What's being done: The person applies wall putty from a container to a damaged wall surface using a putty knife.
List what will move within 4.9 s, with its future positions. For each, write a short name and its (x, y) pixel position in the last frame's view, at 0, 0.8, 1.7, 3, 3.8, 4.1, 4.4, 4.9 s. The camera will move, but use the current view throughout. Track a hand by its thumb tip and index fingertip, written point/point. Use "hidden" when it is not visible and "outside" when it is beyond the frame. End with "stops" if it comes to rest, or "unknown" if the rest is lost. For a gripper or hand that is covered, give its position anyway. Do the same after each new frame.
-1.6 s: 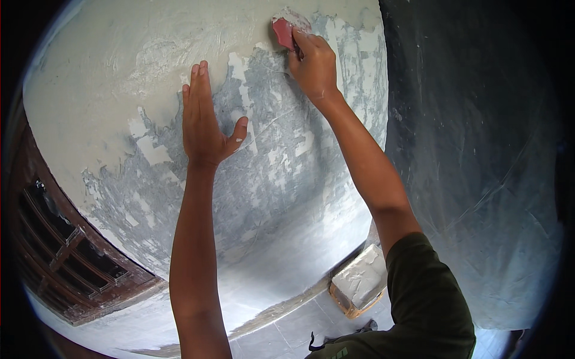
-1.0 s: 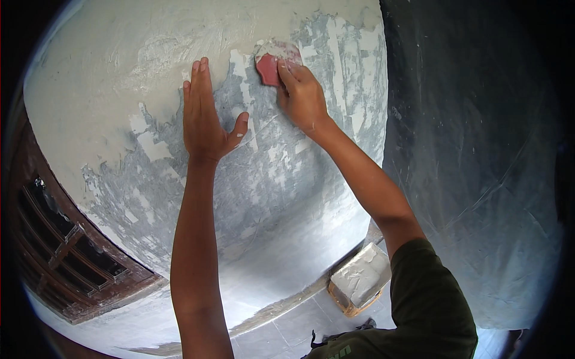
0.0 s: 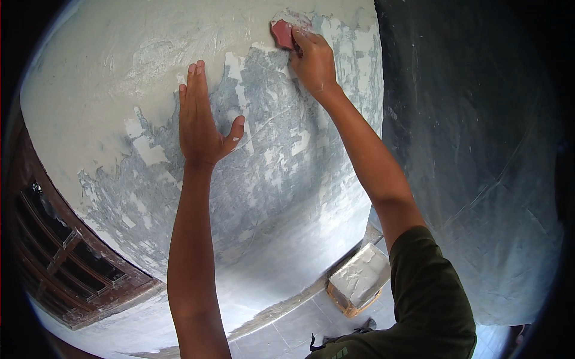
red plastic putty scraper: (290, 30) (267, 79) (251, 83) (302, 23) (266, 72) (288, 28) (275, 32) (279, 21)
right hand: (295, 48)/(292, 28) (280, 99)/(274, 76) (265, 109)/(253, 85) (306, 42)/(305, 24) (279, 100)/(272, 77) (293, 49)/(290, 31) (281, 57)/(277, 35) (283, 46)/(283, 23)

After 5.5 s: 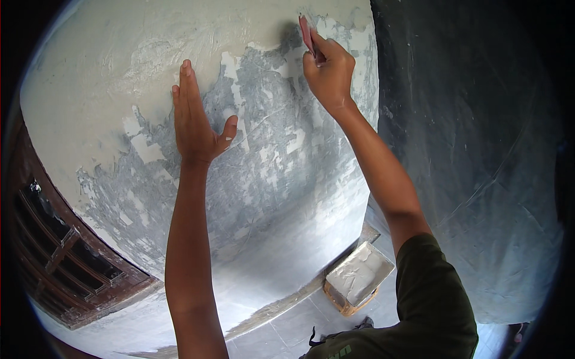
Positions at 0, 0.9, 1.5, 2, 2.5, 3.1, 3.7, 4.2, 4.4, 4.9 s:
red plastic putty scraper: (307, 34) (340, 189) (371, 263) (375, 287) (381, 281) (389, 278) (375, 286) (367, 289) (363, 295) (358, 298)
left hand: (240, 110)/(188, 67) (270, 141)/(249, 103) (341, 256)/(334, 242) (354, 290)/(343, 281) (351, 297)/(341, 287) (353, 300)/(344, 290) (347, 302)/(335, 293) (347, 305)/(335, 294) (346, 305)/(334, 296) (344, 308)/(332, 299)
right hand: (309, 56)/(311, 32) (350, 199)/(341, 192) (376, 266)/(372, 267) (379, 291)/(378, 290) (384, 283)/(382, 286) (398, 276)/(393, 275) (379, 281)/(378, 282) (370, 284)/(369, 285) (369, 290)/(367, 290) (366, 293)/(363, 294)

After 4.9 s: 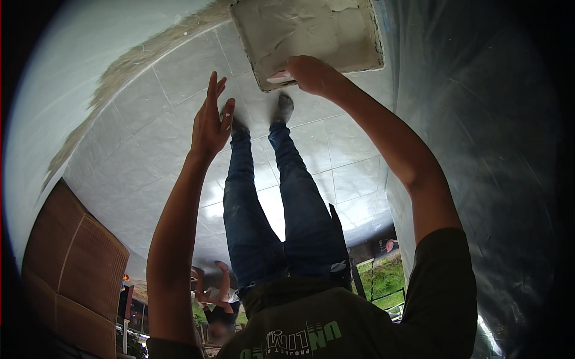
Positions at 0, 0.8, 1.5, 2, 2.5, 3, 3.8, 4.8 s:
red plastic putty scraper: (280, 76) (292, 62) (297, 61) (269, 63) outside hidden hidden hidden
left hand: (232, 100)/(213, 71) (234, 108)/(217, 80) (227, 108)/(206, 81) (175, 95)/(153, 78) unknown
right hand: (299, 76)/(293, 73) (306, 58)/(295, 57) (305, 56)/(295, 58) (278, 59)/(265, 54) outside unknown

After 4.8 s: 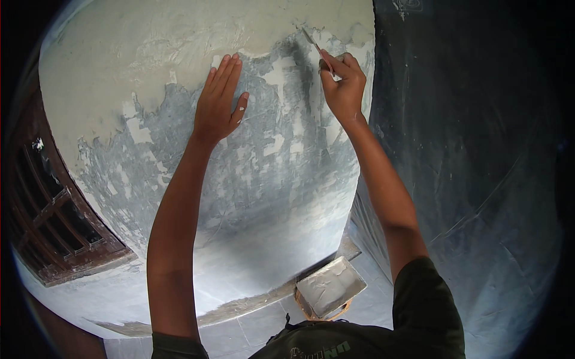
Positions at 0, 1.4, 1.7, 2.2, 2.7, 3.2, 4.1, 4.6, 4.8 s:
red plastic putty scraper: (318, 49) (306, 65) (315, 38) (303, 36) (292, 50) (307, 51) (326, 37) (322, 41) (291, 96)
right hand: (323, 70)/(322, 56) (310, 83)/(308, 66) (317, 60)/(317, 43) (307, 58)/(305, 41) (300, 71)/(297, 53) (312, 71)/(310, 52) (330, 57)/(330, 43) (324, 60)/(325, 45) (299, 109)/(299, 90)

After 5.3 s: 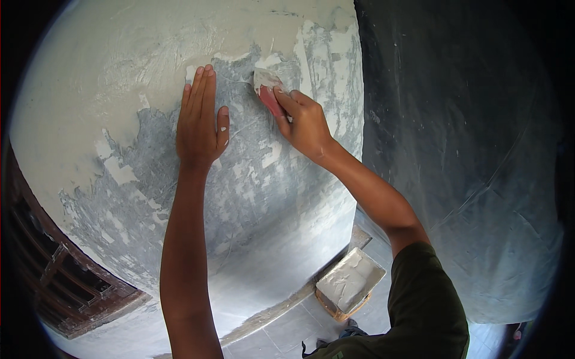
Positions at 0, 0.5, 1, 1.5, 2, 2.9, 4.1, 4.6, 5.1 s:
red plastic putty scraper: (269, 91) (264, 90) (266, 68) (259, 65) (283, 45) (284, 83) (298, 48) (289, 39) (278, 42)
left hand: (220, 103)/(215, 69) (211, 102)/(203, 68) (207, 108)/(199, 72) (207, 107)/(189, 72) (208, 108)/(193, 72) unknown
right hand: (284, 104)/(278, 81) (280, 105)/(275, 81) (277, 86)/(275, 64) (271, 84)/(269, 62) (288, 65)/(285, 46) (296, 99)/(293, 74) (298, 72)/(297, 49) (291, 60)/(290, 39) (278, 66)/(279, 55)

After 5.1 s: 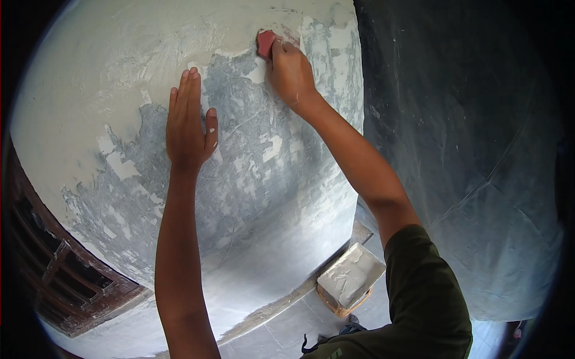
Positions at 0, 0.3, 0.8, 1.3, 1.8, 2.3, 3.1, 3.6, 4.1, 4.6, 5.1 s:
red plastic putty scraper: (273, 41) (285, 41) (292, 37) (306, 44) (302, 44) (297, 40) (250, 94) (250, 82) (249, 83) (263, 62) (276, 54)
right hand: (273, 64)/(274, 53) (286, 64)/(285, 47) (293, 59)/(291, 36) (310, 66)/(308, 43) (307, 68)/(305, 46) (298, 64)/(298, 41) (264, 111)/(257, 86) (265, 96)/(258, 72) (262, 104)/(255, 78) (270, 87)/(266, 61) (282, 79)/(280, 53)

